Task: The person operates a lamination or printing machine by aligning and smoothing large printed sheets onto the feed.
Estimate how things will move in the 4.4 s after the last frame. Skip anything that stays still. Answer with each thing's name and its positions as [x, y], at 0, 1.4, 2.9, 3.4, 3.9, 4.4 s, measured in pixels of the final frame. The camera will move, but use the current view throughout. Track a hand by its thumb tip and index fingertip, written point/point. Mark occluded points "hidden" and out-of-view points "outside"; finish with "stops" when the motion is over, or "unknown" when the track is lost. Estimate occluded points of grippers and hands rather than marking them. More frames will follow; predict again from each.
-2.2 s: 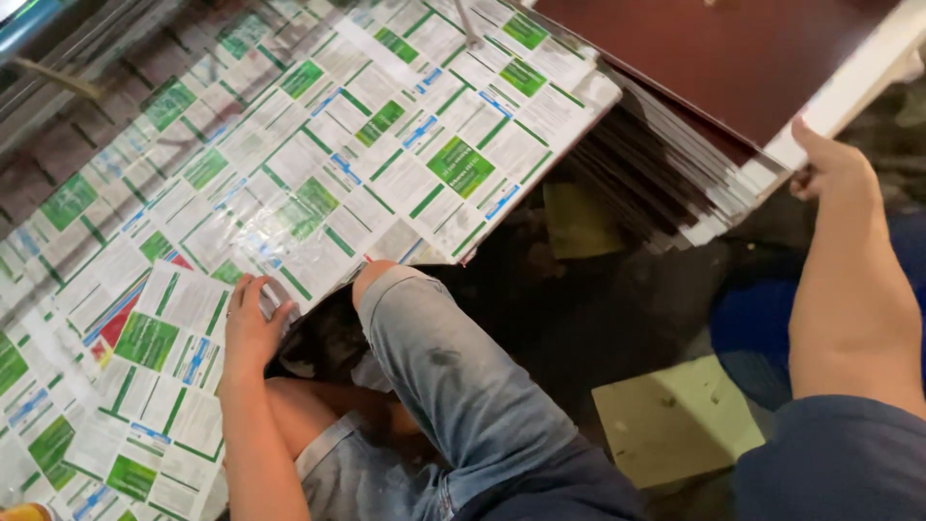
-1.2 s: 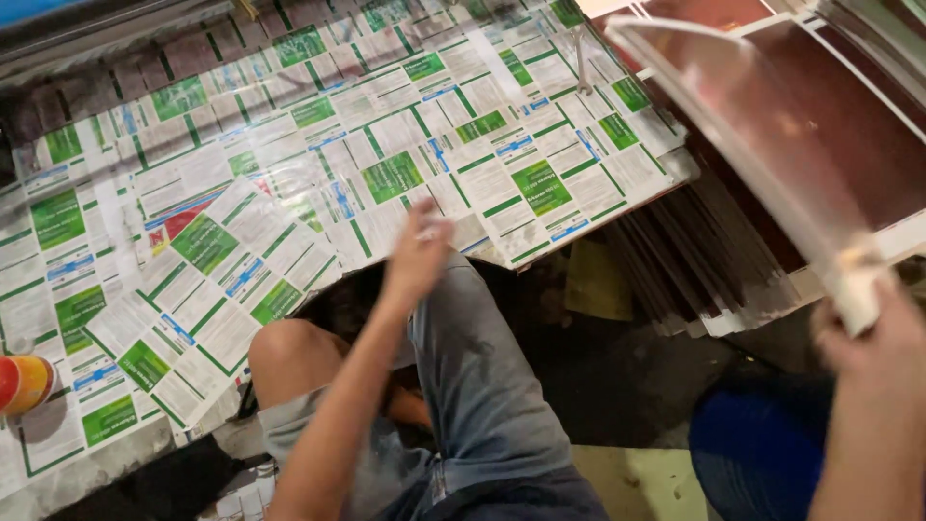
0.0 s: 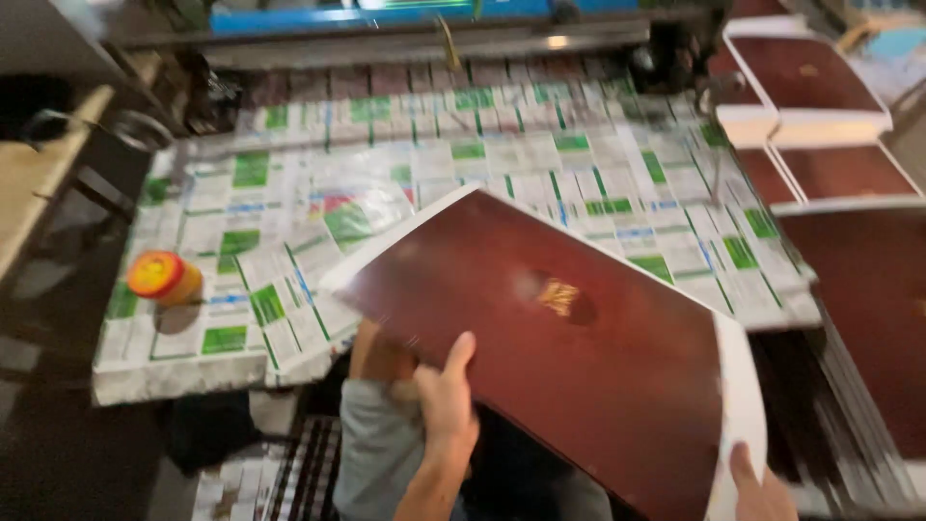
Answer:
bundle of maroon printed sheets: [550, 326] [438, 180] [440, 191] stops
left hand: [468, 340]/[455, 323] [406, 262]/[411, 263] [393, 260]/[408, 258] [397, 259]/[407, 258] [400, 262]/[410, 269] [404, 265]/[416, 274]
right hand: [723, 429]/[720, 431] [425, 120]/[434, 115] [410, 125]/[429, 138] [403, 130]/[419, 129] [384, 125]/[408, 128] [369, 129]/[393, 114]

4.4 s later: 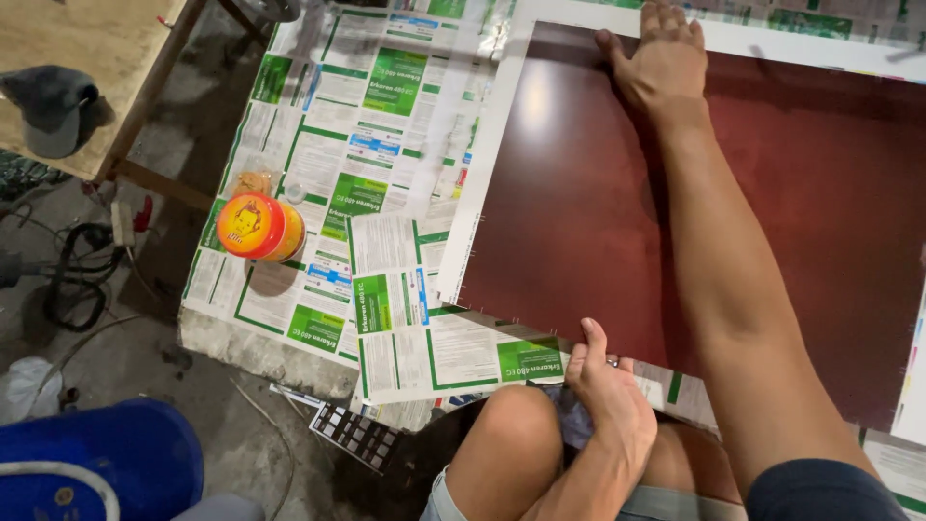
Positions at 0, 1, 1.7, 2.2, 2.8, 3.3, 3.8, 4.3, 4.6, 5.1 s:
bundle of maroon printed sheets: [694, 203] [692, 210] [683, 209] [697, 193] [699, 223] [686, 254] stops
maroon sheet with gold logo: hidden hidden hidden hidden [740, 281] [773, 297] [763, 157] [752, 31] outside outside
left hand: [586, 321]/[599, 339] [589, 319]/[585, 322] [583, 312]/[585, 320] [585, 298]/[594, 294] [586, 296]/[596, 282] [640, 410]/[635, 376] [635, 400]/[642, 359] [624, 379]/[633, 355] [613, 364]/[623, 339] [589, 330]/[627, 294]
right hand: [603, 31]/outside [589, 38]/[646, 3] [677, 51]/[728, 8] [690, 105]/[731, 49] [696, 397]/[693, 334] [696, 371]/[696, 318] [667, 287]/[698, 224] [665, 196]/[711, 125] [638, 260]/[686, 187] [631, 352]/[643, 288]

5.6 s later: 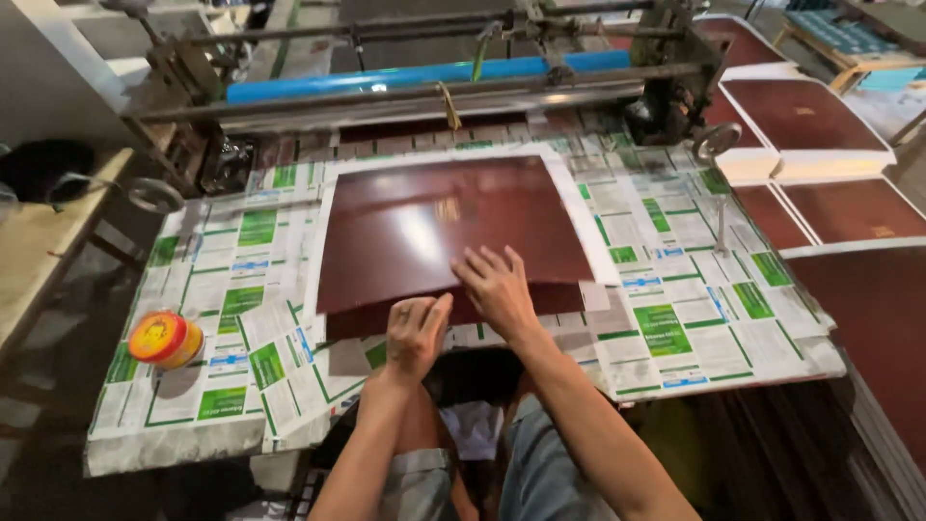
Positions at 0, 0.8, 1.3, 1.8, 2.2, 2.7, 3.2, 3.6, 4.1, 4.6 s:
maroon sheet with gold logo: [449, 220] [432, 193] [426, 158] [431, 145] stops
maroon sheet with gold logo: hidden [453, 289] [453, 289] [450, 238] [436, 223] [444, 209] [431, 181] [427, 167] [425, 153] [378, 78]
left hand: [442, 314]/[447, 295] [450, 330]/[451, 304] [455, 328]/[452, 297] [458, 327]/[453, 299] [452, 329]/[457, 310] [460, 326]/[456, 313] [460, 318]/[451, 296] [465, 326]/[452, 289] [466, 336]/[454, 297] [464, 317]/[453, 297]
right hand: [466, 290]/[453, 268] [460, 283]/[462, 250] [450, 238]/[455, 207] [463, 317]/[463, 270] [489, 291]/[472, 266] [476, 305]/[473, 272] [459, 268]/[466, 233] [454, 252]/[464, 217] [450, 240]/[465, 203] [486, 337]/[468, 281]

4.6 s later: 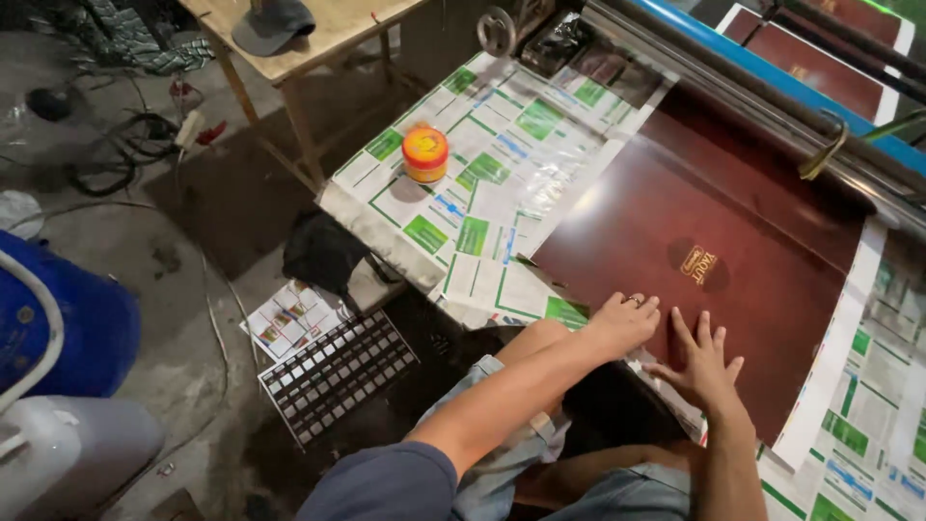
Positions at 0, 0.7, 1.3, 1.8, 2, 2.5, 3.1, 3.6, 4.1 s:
maroon sheet with gold logo: [697, 263] [729, 236] [724, 232] stops
left hand: [643, 334]/[652, 310] [648, 346]/[659, 331] [632, 346]/[655, 327] [629, 346]/[650, 326] [629, 346]/[650, 326] [631, 346]/[646, 328] [634, 356]/[650, 333] [635, 354]/[650, 331] [495, 84]/[495, 71]
right hand: [647, 367]/[676, 310] [696, 332]/[701, 299] [671, 328]/[699, 301] [668, 334]/[696, 304] [665, 335]/[695, 304] [662, 339]/[695, 304] [664, 347]/[696, 312] stops

